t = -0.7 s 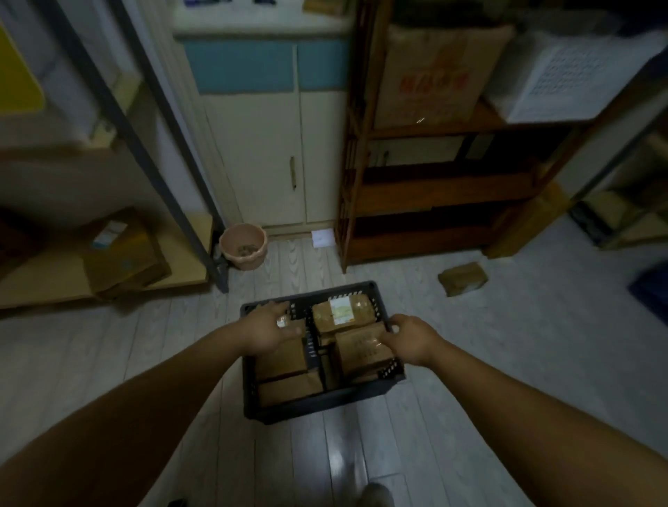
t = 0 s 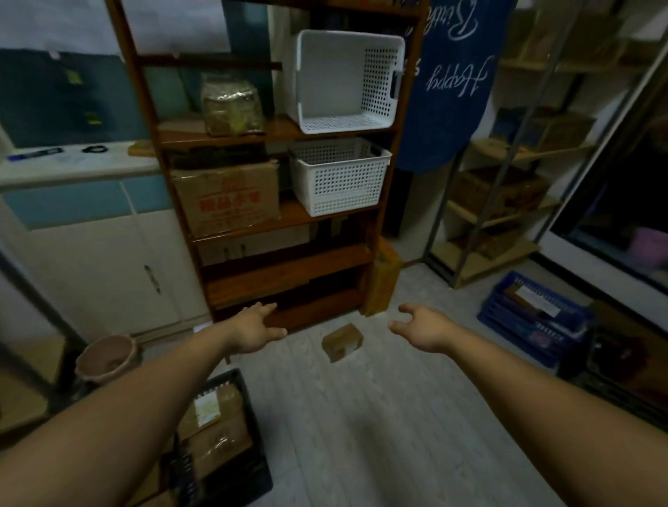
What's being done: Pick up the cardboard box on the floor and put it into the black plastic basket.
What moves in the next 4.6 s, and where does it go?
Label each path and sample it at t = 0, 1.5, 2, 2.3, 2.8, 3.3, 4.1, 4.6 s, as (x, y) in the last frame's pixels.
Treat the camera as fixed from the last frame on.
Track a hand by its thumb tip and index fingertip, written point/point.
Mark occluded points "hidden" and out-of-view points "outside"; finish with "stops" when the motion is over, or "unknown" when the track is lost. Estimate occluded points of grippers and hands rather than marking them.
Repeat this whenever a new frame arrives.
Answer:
small taped cardboard box with white label: (342, 342) (342, 342) (343, 340) (341, 328) (336, 269) (313, 239) (94, 349) (62, 376)
left hand: (288, 328)/(276, 301) (337, 326)/(324, 323) (339, 343)/(334, 343) (333, 330)/(325, 329) (311, 262)/(311, 269) (284, 241)/(275, 239) (26, 390)/(4, 370) (8, 404)/outside
right hand: (387, 319)/(400, 301) (362, 312)/(362, 313) (353, 339)/(352, 336) (359, 325)/(357, 318) (352, 242)/(354, 252) (342, 217)/(340, 221) (146, 335)/(149, 291) (97, 367)/(109, 345)

